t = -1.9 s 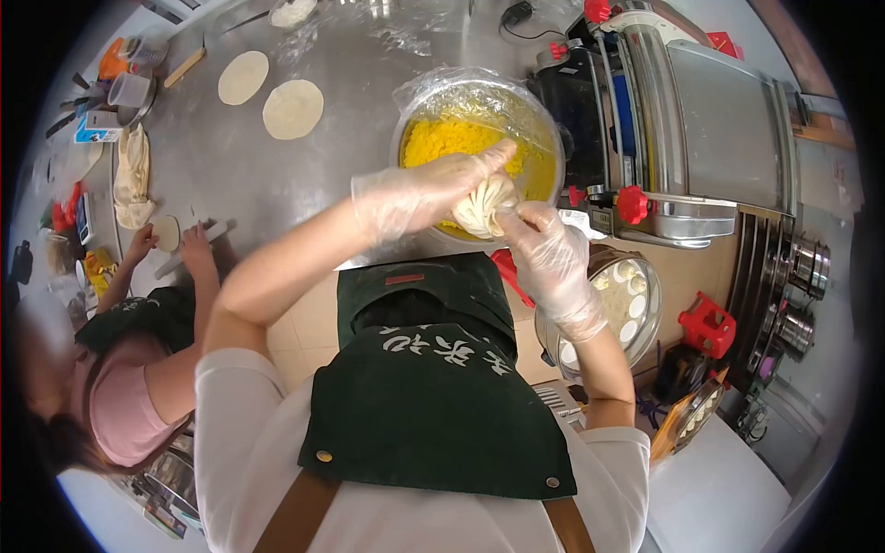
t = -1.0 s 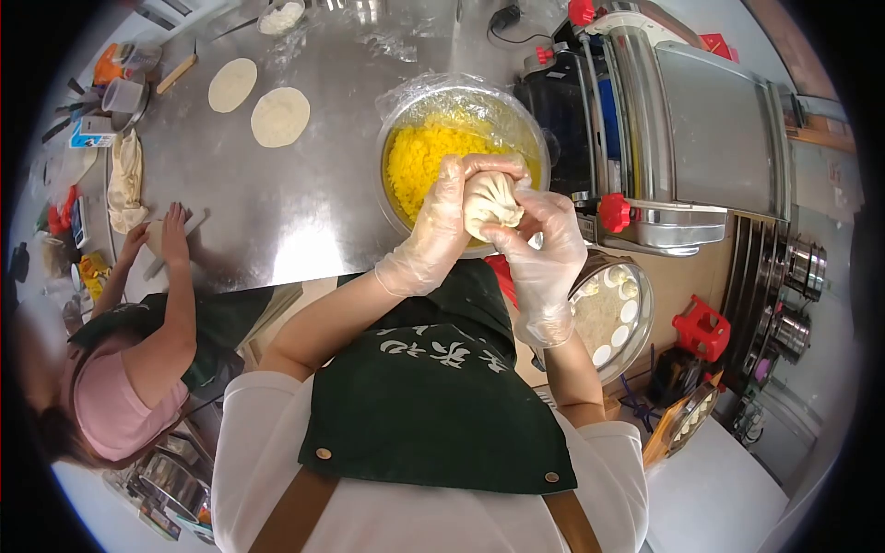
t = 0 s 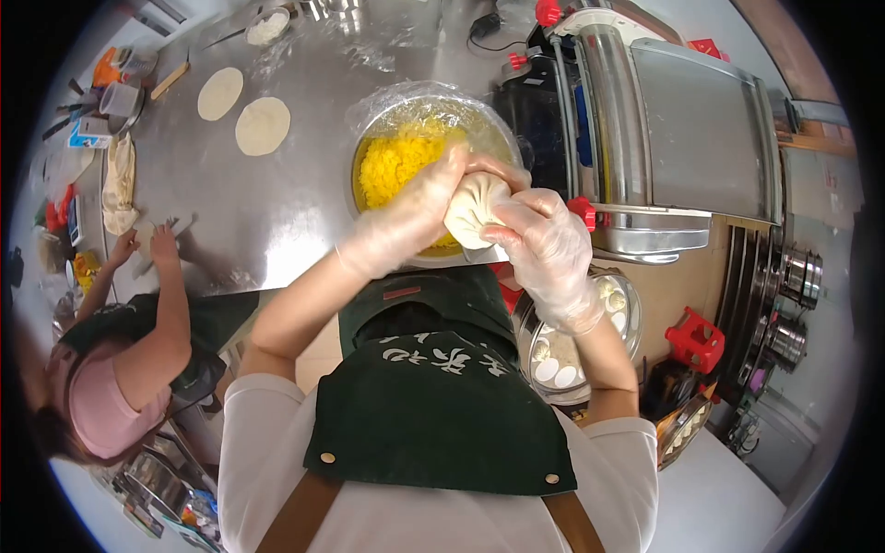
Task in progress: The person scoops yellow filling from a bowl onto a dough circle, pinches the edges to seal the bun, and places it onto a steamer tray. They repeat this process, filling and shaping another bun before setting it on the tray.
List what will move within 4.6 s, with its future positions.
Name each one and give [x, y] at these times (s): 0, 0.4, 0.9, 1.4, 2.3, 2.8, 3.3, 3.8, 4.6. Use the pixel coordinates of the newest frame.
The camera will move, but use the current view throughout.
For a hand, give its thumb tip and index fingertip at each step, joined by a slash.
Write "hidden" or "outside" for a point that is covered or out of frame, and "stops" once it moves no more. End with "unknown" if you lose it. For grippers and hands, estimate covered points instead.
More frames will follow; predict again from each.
pleated dough bun: [477, 209] [443, 201] [305, 274] [301, 231] hidden hidden [310, 223] stops
left hand: [458, 137]/[521, 181] [388, 193]/[459, 163] [263, 244]/[321, 232] [288, 233]/[296, 209] [245, 257]/[242, 241] [238, 258]/[237, 243] [296, 243]/[299, 220] [291, 244]/[289, 219] [286, 226]/[304, 203]
right hand: [487, 231]/[489, 213] [450, 222]/[472, 200] [300, 301]/[304, 243] [299, 239]/[331, 205] [285, 221]/[295, 213] [299, 213]/[296, 212] [323, 237]/[326, 231] [324, 238]/[324, 226] [318, 230]/[335, 195]

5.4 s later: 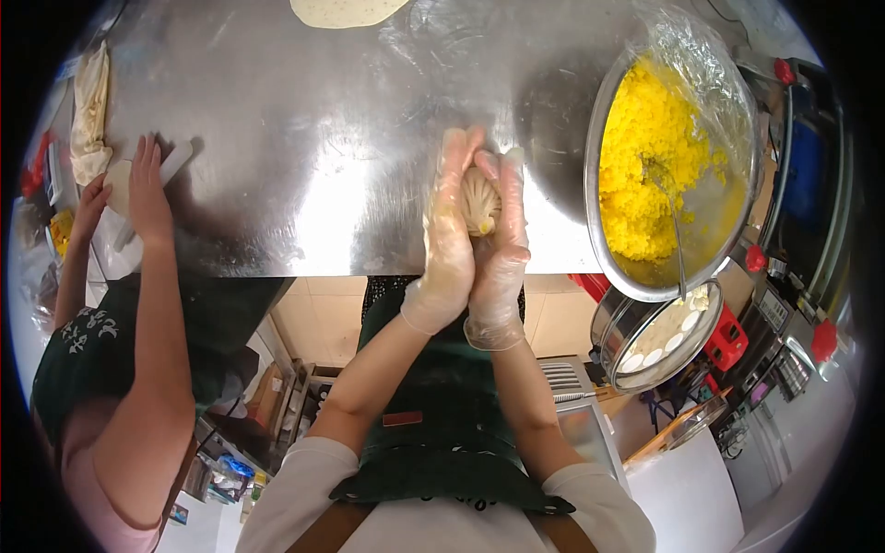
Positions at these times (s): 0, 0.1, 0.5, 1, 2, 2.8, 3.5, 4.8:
pleated dough bun: [477, 202] [480, 204] [485, 205] [572, 312] [634, 367] hidden hidden hidden
left hand: [446, 204]/[463, 138] [447, 222]/[455, 152] [419, 222]/[435, 149] [510, 313]/[538, 277] [653, 359]/[639, 349] [581, 367]/[579, 351] [421, 269]/[447, 232] [195, 103]/[235, 76]
right hand: [537, 258]/[505, 151] [553, 238]/[509, 147] [567, 234]/[531, 154] [624, 367]/[607, 295] [631, 377]/[630, 362] [611, 383]/[612, 365] outside outside

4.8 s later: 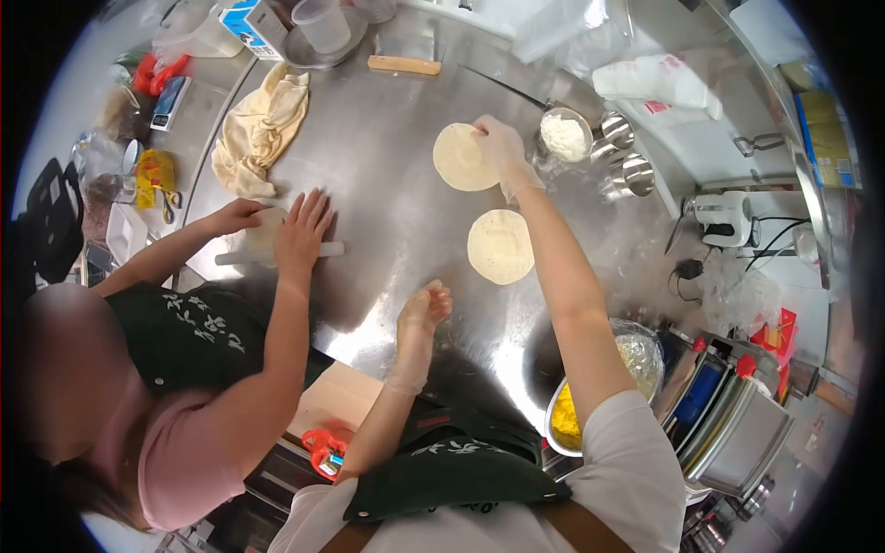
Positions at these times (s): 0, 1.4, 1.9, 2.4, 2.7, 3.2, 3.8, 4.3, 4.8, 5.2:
round dough wrapper: [467, 156] [591, 439] [547, 408] [569, 397] [590, 398] [602, 404] [577, 390] [593, 398] [607, 406] [599, 394]
metal spoon: hidden [603, 417] [598, 381] [598, 400] [609, 419] [605, 423] [598, 383] [611, 416] [615, 427] [625, 432]
left hand: [423, 294]/[440, 286] [598, 425]/[622, 413] [537, 394]/[562, 386] [578, 382]/[589, 376] [612, 386]/[618, 382] [619, 390]/[625, 388] [588, 367]/[599, 370] [608, 382]/[615, 388] [624, 386]/[633, 393] [614, 375]/[625, 380]
right hand: [475, 138]/[473, 126] [595, 428]/[602, 418] [598, 387]/[596, 377] [596, 410]/[595, 395] [599, 440]/[606, 424] [589, 451]/[604, 437] [587, 398]/[587, 383] [599, 439]/[606, 421] [594, 452]/[611, 439] [603, 452]/[615, 437]

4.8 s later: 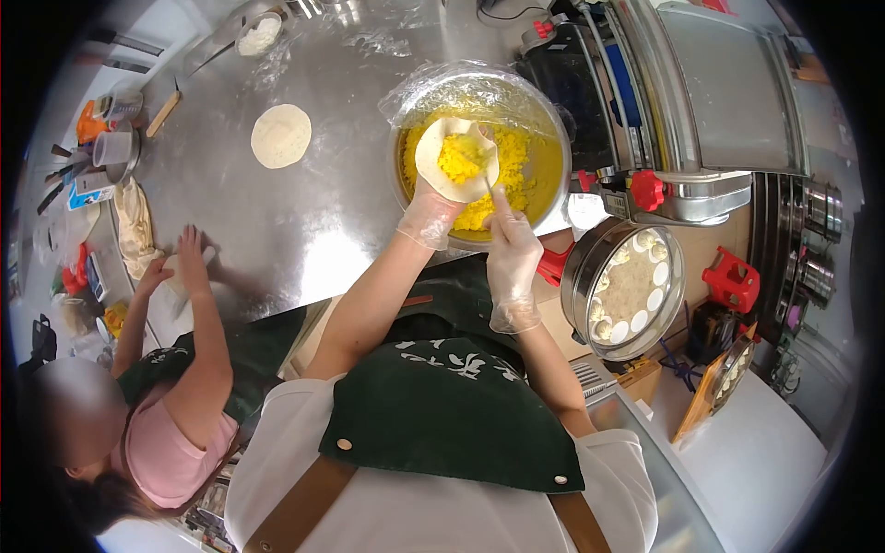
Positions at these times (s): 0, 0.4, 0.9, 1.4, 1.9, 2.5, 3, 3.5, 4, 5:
round dough wrapper: [458, 159] [433, 156] [378, 166] [414, 163] [472, 160] [461, 157] [465, 166] [424, 159] [394, 165] [455, 154]
metal spoon: [484, 171] [515, 170] [468, 168] [492, 179] [492, 163] [512, 192] [494, 171] [525, 180] [471, 166] [519, 161]
left hand: [442, 123]/[468, 122] [417, 125]/[441, 119] [362, 140]/[370, 128] [437, 155]/[422, 130] [453, 122]/[479, 120] [450, 118]/[472, 118] [456, 123]/[480, 126] [408, 124]/[425, 119] [380, 140]/[400, 124] [432, 120]/[459, 112]
right hand: [495, 220]/[498, 188] [514, 212]/[511, 184] [472, 192]/[466, 180] [507, 207]/[502, 184] [502, 225]/[502, 189] [535, 247]/[533, 211] [516, 220]/[514, 191] [525, 205]/[526, 176] [477, 191]/[470, 178] [518, 218]/[524, 186]

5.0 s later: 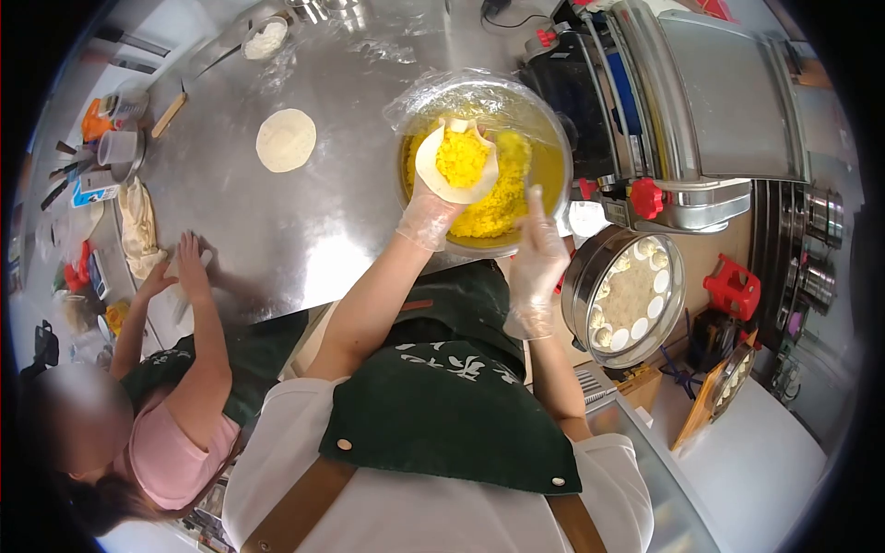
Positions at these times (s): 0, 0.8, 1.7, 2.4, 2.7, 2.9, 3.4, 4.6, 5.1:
round dough wrapper: [458, 162] [430, 189] [406, 192] [402, 193] [408, 196] [409, 195] [421, 193] [433, 193] [430, 199]
left hand: [436, 127]/[462, 120] [399, 148]/[434, 131] [370, 150]/[413, 127] [376, 146]/[422, 126] [385, 150]/[430, 131] [393, 150]/[437, 135] [399, 143]/[447, 134] [447, 190]/[451, 173] [451, 181]/[456, 168]
right hand: [520, 225]/[526, 194] [485, 219]/[483, 212] [457, 214]/[462, 194] [453, 212]/[448, 183] [468, 201]/[453, 174] [463, 215]/[455, 188] [470, 207]/[461, 176] stops

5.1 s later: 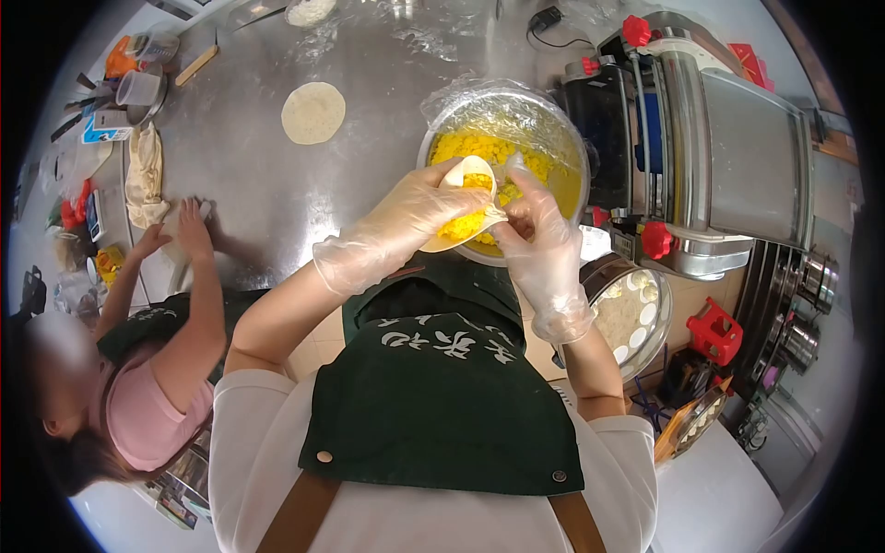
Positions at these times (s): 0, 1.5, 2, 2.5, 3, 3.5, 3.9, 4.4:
round dough wrapper: [463, 205] [455, 199] [457, 206] [473, 213] [473, 189] [452, 199] [442, 200] [445, 208]
left hand: [491, 194]/[492, 180] [469, 211]/[480, 172] [478, 212]/[490, 183] [480, 219]/[493, 185] [475, 198]/[466, 149] [450, 186]/[456, 157] [437, 179]/[452, 161] [453, 193]/[457, 171]
right hand: [497, 222]/[500, 191] [482, 228]/[486, 210] [480, 229]/[487, 194] [484, 230]/[488, 210] [472, 220]/[481, 201] [458, 227]/[473, 212] [458, 227]/[471, 214] [455, 227]/[469, 206]

